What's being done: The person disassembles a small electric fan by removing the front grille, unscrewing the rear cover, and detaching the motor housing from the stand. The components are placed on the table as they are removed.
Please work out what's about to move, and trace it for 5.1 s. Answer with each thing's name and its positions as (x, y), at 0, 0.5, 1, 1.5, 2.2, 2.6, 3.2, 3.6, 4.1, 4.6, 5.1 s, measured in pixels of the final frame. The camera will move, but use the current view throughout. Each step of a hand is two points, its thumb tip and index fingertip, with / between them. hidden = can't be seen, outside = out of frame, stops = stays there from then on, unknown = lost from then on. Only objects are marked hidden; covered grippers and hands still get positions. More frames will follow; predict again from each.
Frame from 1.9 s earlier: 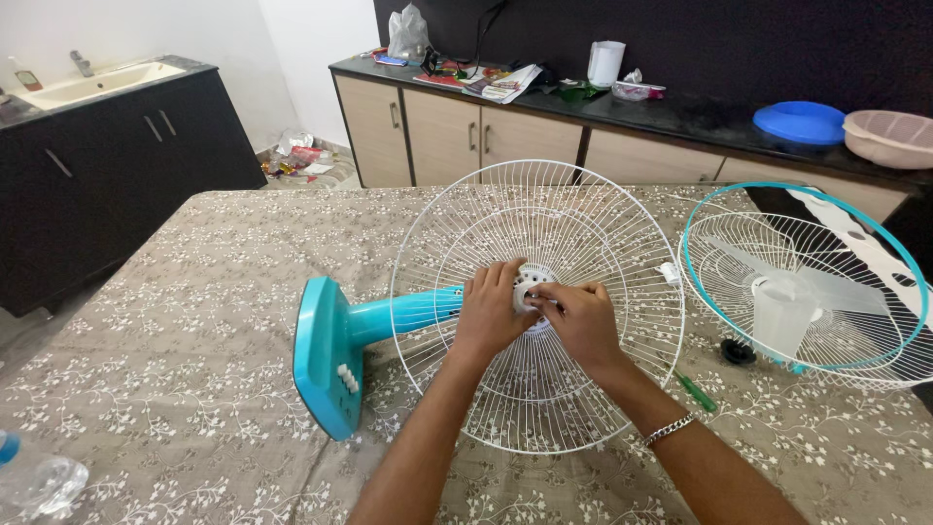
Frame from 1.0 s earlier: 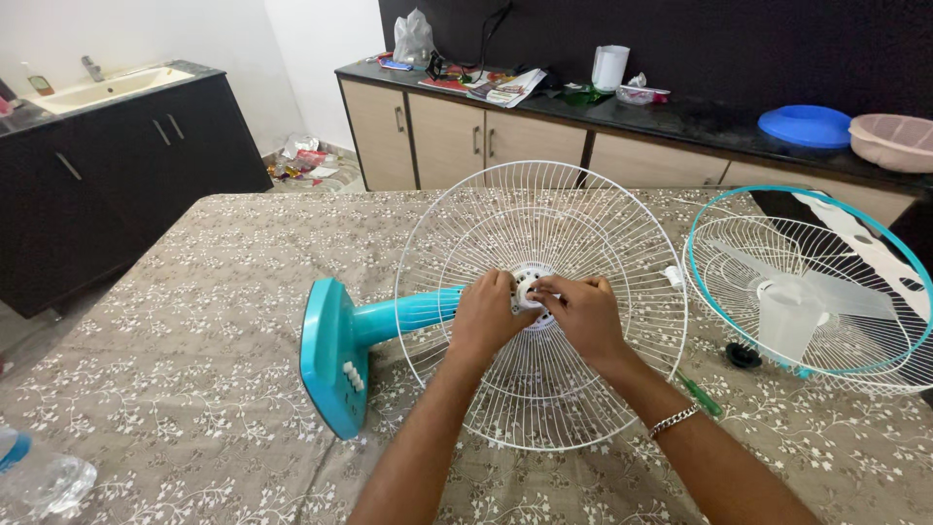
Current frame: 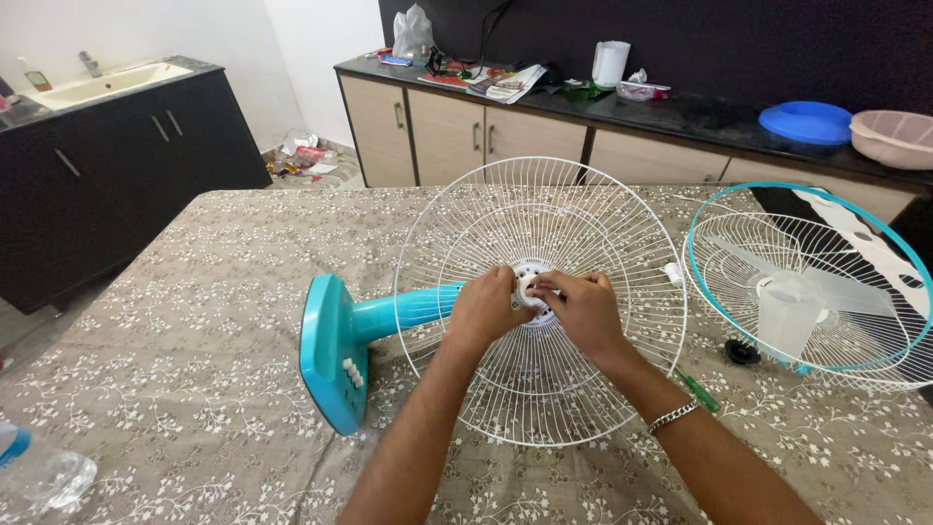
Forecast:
left hand: (538, 317)/(508, 287) (541, 316)/(548, 266) (543, 317)/(506, 302) (537, 316)/(536, 272) (538, 311)/(543, 256) (536, 323)/(506, 300) (542, 307)/(522, 274) (538, 314)/(507, 293) (539, 312)/(528, 275) (548, 307)/(527, 270) (534, 300)/(533, 275)

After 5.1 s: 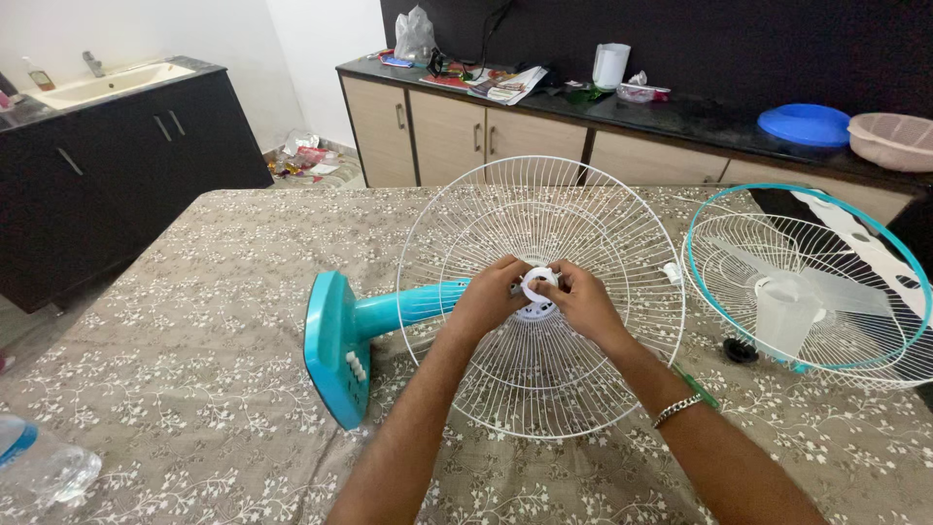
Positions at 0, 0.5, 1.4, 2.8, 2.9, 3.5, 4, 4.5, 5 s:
teal fan stand with white motor: (407, 308) (406, 303) (410, 309) (411, 326) (415, 332) (418, 320) stops
white wire fan grille: (539, 292) (539, 292) (539, 292) (559, 351) (558, 345) (665, 246) (765, 259) (797, 279) (797, 279)
white plastic ring nut: (539, 284) (653, 290) (724, 364) (713, 364) stops
left hand: (535, 298)/(533, 274) (538, 282)/(532, 272) (544, 289)/(540, 278) (552, 355)/(542, 269) (552, 347)/(538, 266) (480, 259)/(466, 243) (484, 301)/(469, 292) (499, 330)/(502, 305) (524, 381)/(550, 333)
right hand: (533, 285)/(543, 277) (669, 294)/(656, 288) (693, 360)/(678, 348) (718, 406)/(693, 392) (720, 400)/(697, 386) (798, 340)/(769, 332) (825, 331)/(815, 333) (824, 338)/(817, 335) (728, 356)/(725, 360)

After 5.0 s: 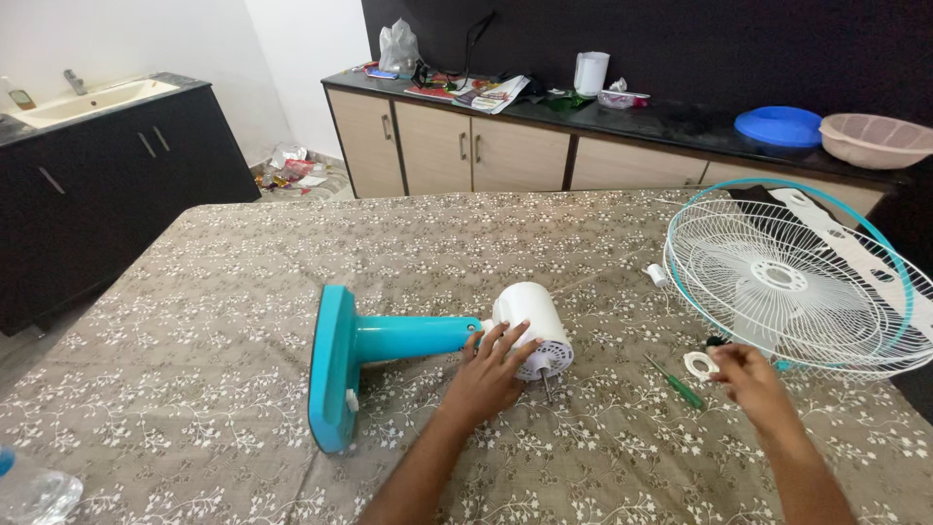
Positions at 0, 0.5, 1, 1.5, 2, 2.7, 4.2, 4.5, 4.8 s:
teal fan stand with white motor: (410, 337) (406, 336) (399, 333) (393, 324) (399, 330) stops
green-handled screwdriver: (678, 385) (667, 375) (657, 366) (603, 339) (570, 346) (570, 348) (583, 333) (603, 324) (598, 331)
left hand: (514, 389)/(538, 340) (505, 361)/(534, 338) (502, 354)/(526, 323) (495, 349)/(493, 282) (500, 361)/(493, 316) (488, 343)/(489, 325) (514, 356)/(480, 303) stops
right hand: (714, 356)/(712, 361) (657, 380)/(669, 365) (656, 370)/(658, 362) (567, 368)/(592, 345) (526, 366)/(562, 324) (528, 364)/(563, 339) (593, 332)/(589, 335) (597, 331)/(598, 320) (590, 335)/(591, 326)

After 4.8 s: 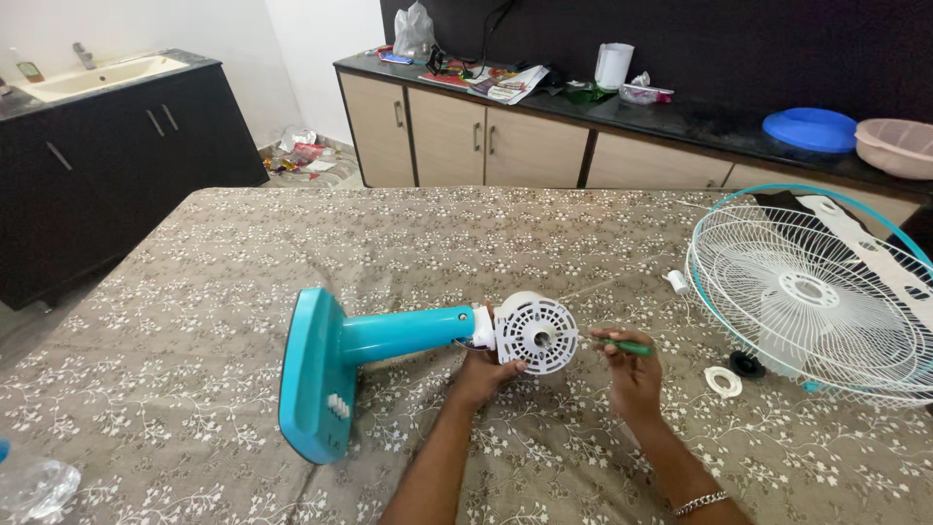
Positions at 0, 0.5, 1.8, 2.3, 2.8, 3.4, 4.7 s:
green-handled screwdriver: (621, 344) (583, 341) (573, 331) stops
left hand: (526, 367)/(489, 306) (524, 363)/(492, 308) (523, 359)/(490, 305) (523, 361)/(491, 307) (524, 359)/(505, 316) (521, 359)/(493, 316) (526, 357)/(512, 320)
right hand: (610, 346)/(611, 337) (571, 348)/(581, 334) (570, 345)/(574, 337) (568, 354)/(568, 343) (572, 357)/(577, 341) (568, 359)/(573, 345) (578, 357)/(574, 347)

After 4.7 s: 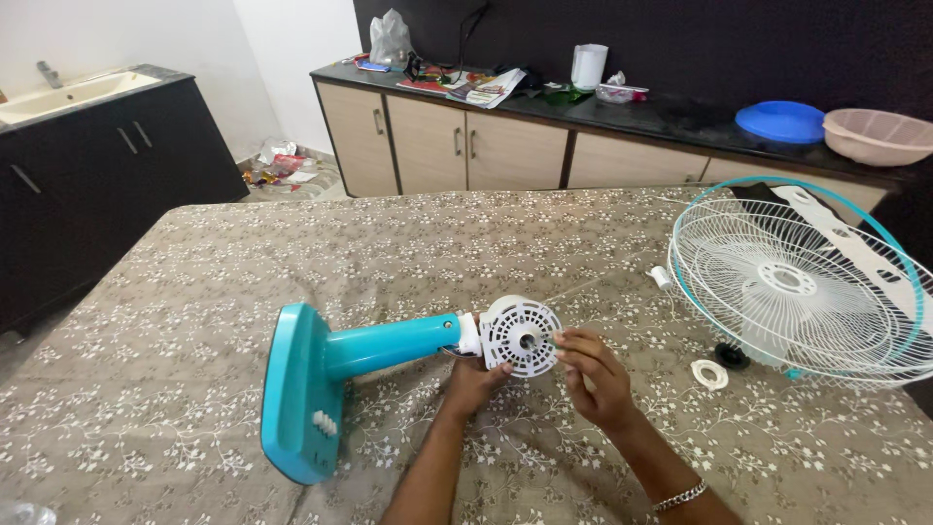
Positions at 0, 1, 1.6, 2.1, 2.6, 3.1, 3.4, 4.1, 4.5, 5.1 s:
right hand: (564, 363)/(559, 354) (542, 365)/(548, 355) (559, 352)/(564, 339) (564, 358)/(557, 341) (549, 371)/(566, 355) (549, 364)/(552, 358) (557, 360)/(562, 333) (542, 349)/(546, 340) stops

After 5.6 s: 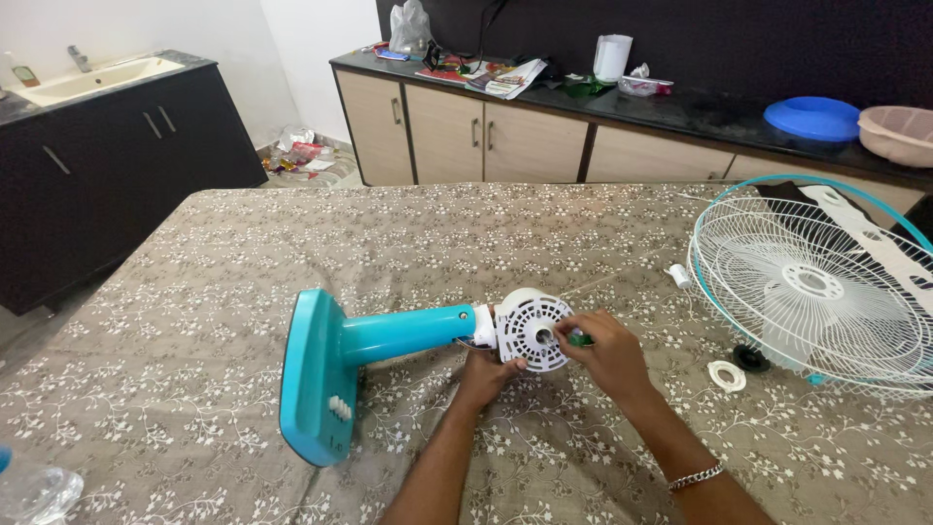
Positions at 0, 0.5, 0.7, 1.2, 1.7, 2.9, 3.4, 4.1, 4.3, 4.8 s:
green-handled screwdriver: (576, 338) (586, 342) (621, 323) (603, 341) (601, 342) (577, 332) stops
right hand: (559, 341)/(560, 330) (562, 344)/(567, 333) (602, 321)/(602, 310) (600, 347)/(601, 339) (591, 346)/(603, 335) (586, 344)/(582, 331) (580, 349)/(581, 341) (568, 341)/(572, 335) stops

